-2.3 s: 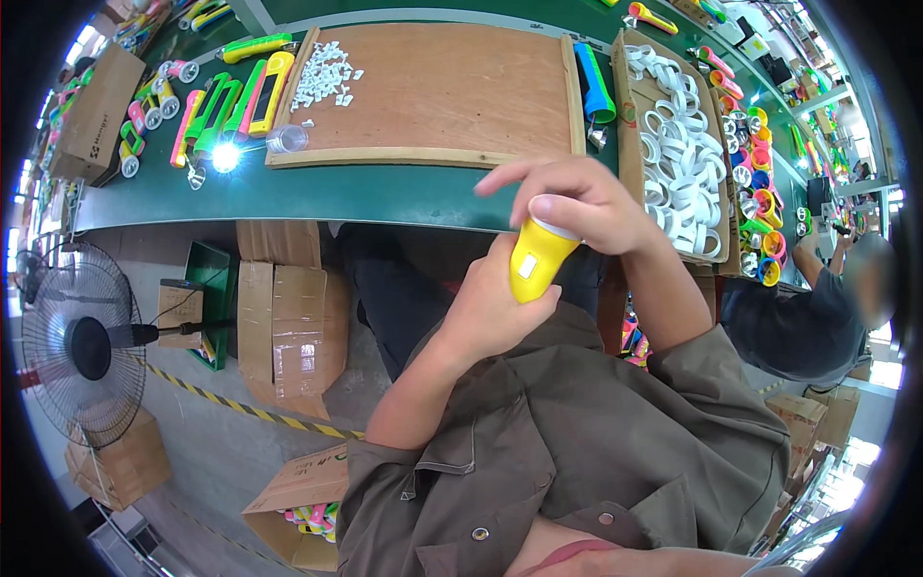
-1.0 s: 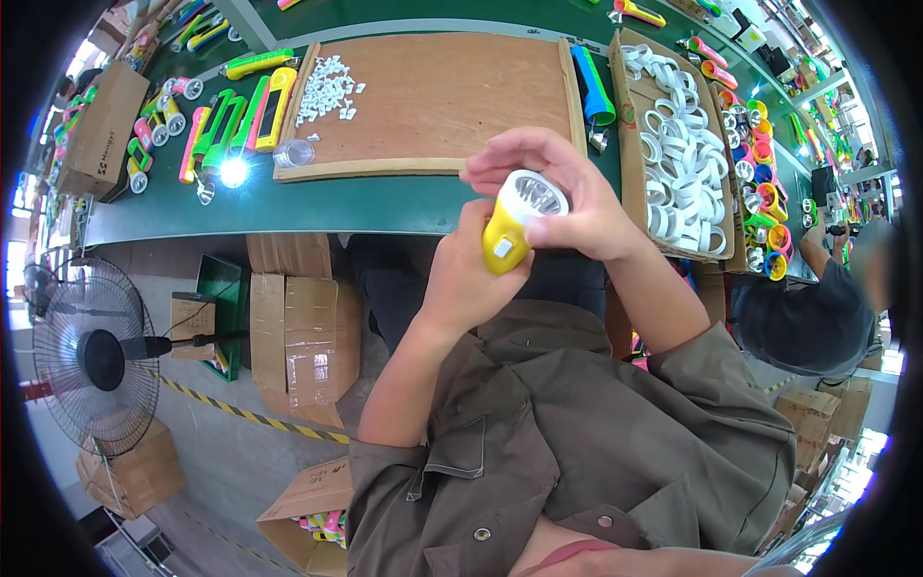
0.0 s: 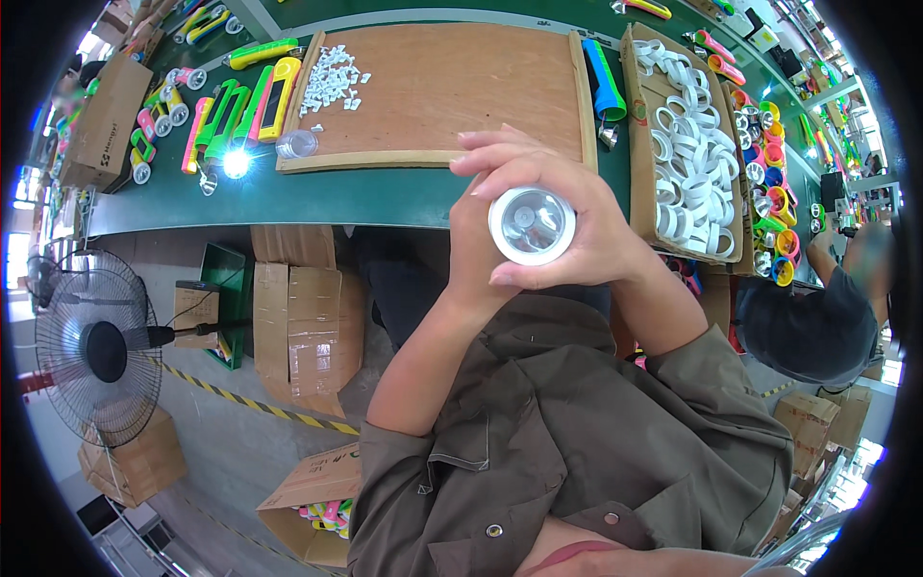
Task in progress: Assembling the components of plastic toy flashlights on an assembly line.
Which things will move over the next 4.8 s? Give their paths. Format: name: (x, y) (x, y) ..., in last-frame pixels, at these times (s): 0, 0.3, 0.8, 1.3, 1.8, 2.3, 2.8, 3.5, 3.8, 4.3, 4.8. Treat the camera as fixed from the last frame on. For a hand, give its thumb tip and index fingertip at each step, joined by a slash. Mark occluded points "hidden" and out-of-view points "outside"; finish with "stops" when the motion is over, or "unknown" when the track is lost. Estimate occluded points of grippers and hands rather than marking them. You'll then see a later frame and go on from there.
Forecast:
yellow and pink flashlight with white rim: (529, 228) (523, 218) (519, 218) (507, 215) (493, 212) (498, 210) (501, 217) (540, 231) (529, 160) (431, 1) outside
left hand: (548, 221)/(513, 174) (547, 193)/(515, 161) (537, 213)/(510, 175) (530, 211)/(503, 175) (515, 219)/(495, 188) (534, 220)/(510, 174) (531, 221)/(509, 177) (549, 260)/(535, 187) (523, 190)/(490, 135) (393, 270)/(381, 258) (409, 304)/(399, 296)
right hand: (498, 284)/(474, 188) (494, 273)/(487, 187) (520, 216)/(488, 190) (494, 208)/(463, 185) (482, 278)/(446, 174) (475, 216)/(434, 182) (479, 224)/(457, 202) (552, 283)/(526, 198) (526, 171)/(503, 100) outside outside

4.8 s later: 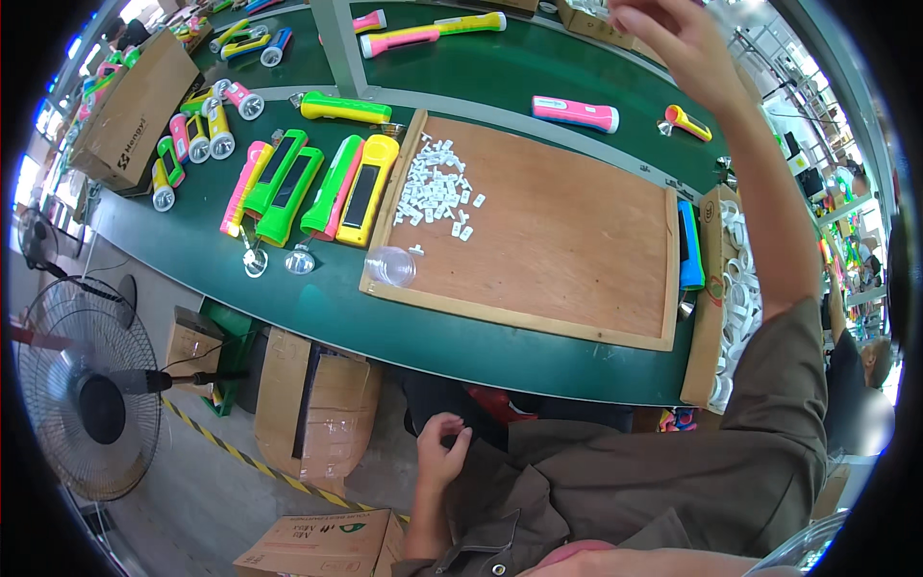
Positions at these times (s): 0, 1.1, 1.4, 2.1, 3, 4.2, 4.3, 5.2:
green and yellow flashlight: (345, 108) (351, 112) (316, 86) (525, 485) (609, 466) (613, 453) (609, 451) (488, 462)
left hand: (464, 429)/(454, 419) (354, 94)/(342, 94) (322, 80)/(314, 73) (532, 492)/(527, 440) (610, 468)/(592, 414) (612, 459)/(610, 432) (608, 460)/(604, 433) (505, 451)/(487, 450)
right hand: (624, 16)/(613, 8) (619, 389)/(617, 384) (619, 385)/(617, 380) (584, 427)/(551, 387) (595, 497)/(607, 434) (606, 466)/(636, 433) (604, 466)/(629, 433) (427, 284)/(435, 248)

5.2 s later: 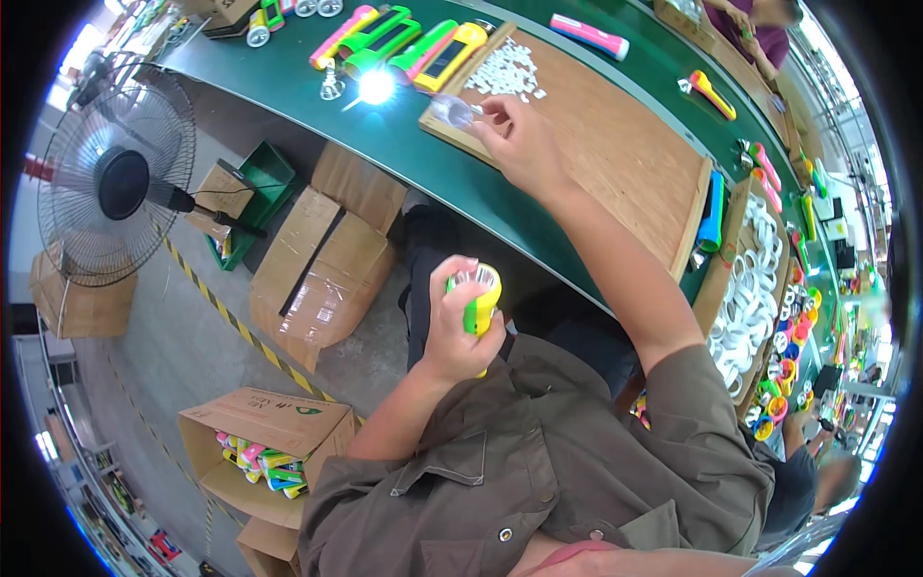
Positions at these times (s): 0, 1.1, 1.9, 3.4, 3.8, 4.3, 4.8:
green and yellow flashlight: (476, 307) (477, 321) (561, 329) (569, 359) (566, 358) (569, 366) (595, 329)
clear plastic lens: hidden (585, 146) hidden (577, 336) (572, 336) (574, 342) (603, 314)
left hand: (493, 314)/(481, 285) (490, 328)/(484, 299) (563, 338)/(585, 320) (570, 374)/(575, 332) (566, 374)/(567, 332) (568, 385)/(573, 339) (581, 338)/(616, 321)
right hand: (474, 131)/(489, 111) (601, 155)/(601, 138) (666, 259)/(668, 244) (570, 361)/(589, 340) (566, 362)/(585, 338) (571, 369)/(588, 347) (703, 333)/(719, 317)

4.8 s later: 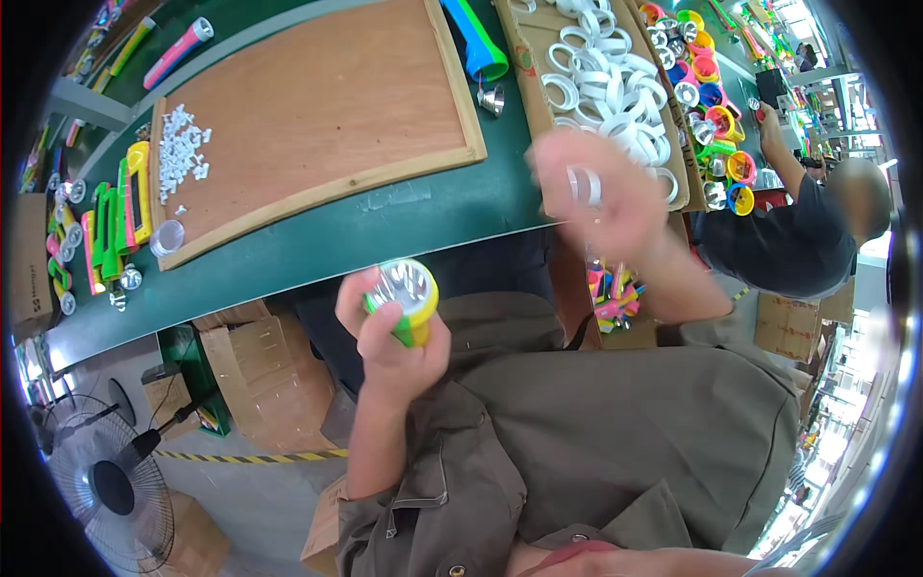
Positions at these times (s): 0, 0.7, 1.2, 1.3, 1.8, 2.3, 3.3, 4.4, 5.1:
green and yellow flashlight: (405, 307) (414, 226) (423, 175) (422, 172) (428, 183) (427, 137) (414, 117) (405, 148) (393, 152)
clear plastic lens: (402, 284) (383, 213) hidden hidden hidden hidden hidden (366, 196) (365, 192)
white plastic ring: hidden (586, 49) (418, 137) (427, 139) (431, 156) (416, 95) (413, 76) (403, 144) (396, 151)
left hand: (420, 310)/(395, 304) (440, 250)/(350, 243) (434, 203)/(388, 194) (439, 205)/(389, 195) (453, 198)/(351, 202) (434, 185)/(382, 142) (403, 191)/(363, 134) (445, 241)/(391, 139) (403, 145)/(338, 130)
right hand: (543, 199)/(543, 165) (586, 64)/(578, 27) (393, 253)/(327, 130) (397, 240)/(342, 122) (427, 223)/(374, 149) (388, 184)/(357, 80) (325, 78)/(315, 105) (335, 335)/(205, 138) (325, 202)/(260, 178)

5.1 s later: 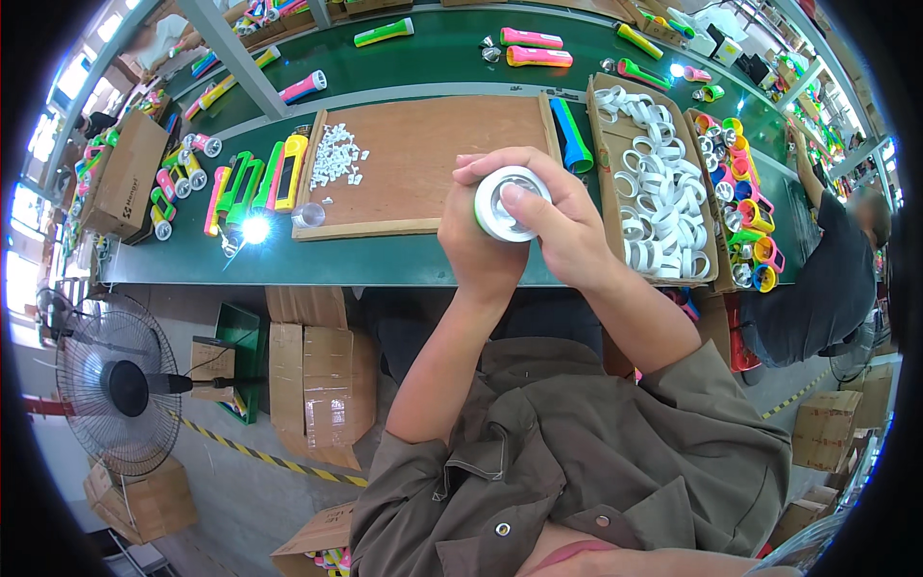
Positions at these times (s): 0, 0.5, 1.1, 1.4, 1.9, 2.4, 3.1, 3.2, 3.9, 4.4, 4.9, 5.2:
green and yellow flashlight: (508, 206) (507, 210) (502, 207) (520, 234) (509, 291) (475, 190) (311, 59) stops
pink and yellow flashlight body with reflector: (538, 56) (538, 56) (538, 56) (538, 56) (538, 56) (538, 56) (480, 54) (477, 53) (473, 277) (413, 282) (358, 276) (375, 331)
clear plastic lens: (513, 203) (508, 208) (503, 205) (524, 229) hidden hidden hidden hidden hidden hidden hidden hidden
white plastic ring: (513, 203) (508, 208) (504, 205) (526, 230) (531, 268) (481, 135) (334, 53) stops
left hand: (530, 191)/(500, 171) (529, 191)/(497, 169) (528, 200)/(497, 180) (544, 243)/(528, 201) (527, 311)/(514, 262) (443, 258)/(403, 220) (356, 355)/(340, 343) (355, 355)/(339, 342) (518, 249)/(544, 196) (529, 264)/(486, 209) (520, 252)/(482, 203) (539, 276)/(512, 210)
right hand: (506, 193)/(474, 174) (575, 140)/(466, 177) (491, 201)/(469, 180) (505, 280)/(485, 213) (502, 292)/(493, 282) (465, 145)/(461, 136) (509, 63)/(496, 48) (505, 66)/(492, 43) (581, 230)/(503, 125) (506, 218)/(478, 184) (470, 250)/(436, 209) (488, 300)/(444, 237)

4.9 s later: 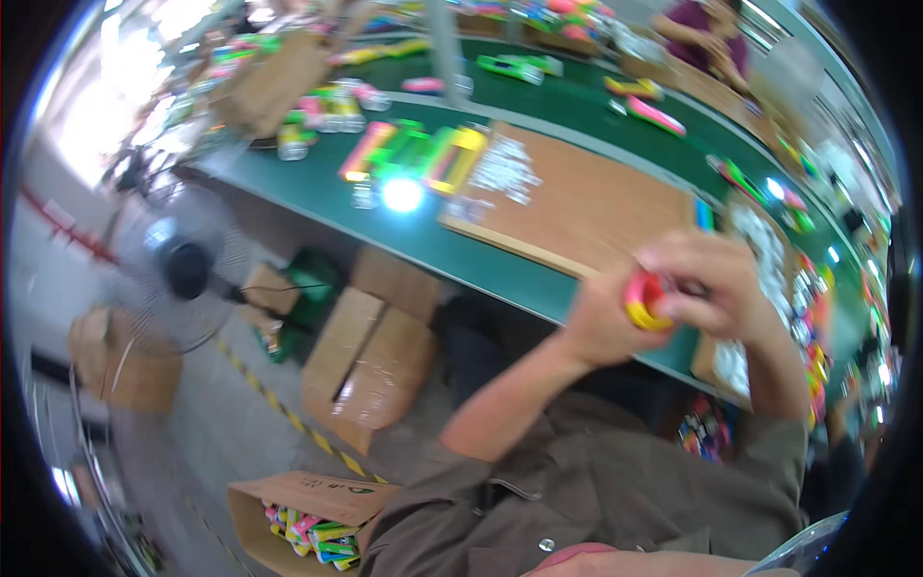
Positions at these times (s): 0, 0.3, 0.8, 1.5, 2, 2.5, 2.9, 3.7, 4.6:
pink and yellow flashlight body with reflector: (646, 300) (647, 319) (606, 398) (586, 407) (583, 408) (601, 399) (592, 398) (455, 374) (487, 386)
left hand: (669, 327)/(658, 277) (675, 352)/(672, 291) (614, 408)/(611, 384) (598, 421)/(588, 386) (595, 430)/(592, 390) (605, 419)/(610, 385) (604, 422)/(596, 384) (473, 380)/(433, 359) (504, 382)/(473, 357)
right hand: (657, 312)/(651, 269) (648, 357)/(633, 292) (598, 414)/(598, 349) (602, 409)/(603, 392) (594, 378)/(585, 375) (646, 356)/(596, 377) (615, 355)/(588, 378) (463, 211)/(472, 197) (473, 221)/(474, 203)

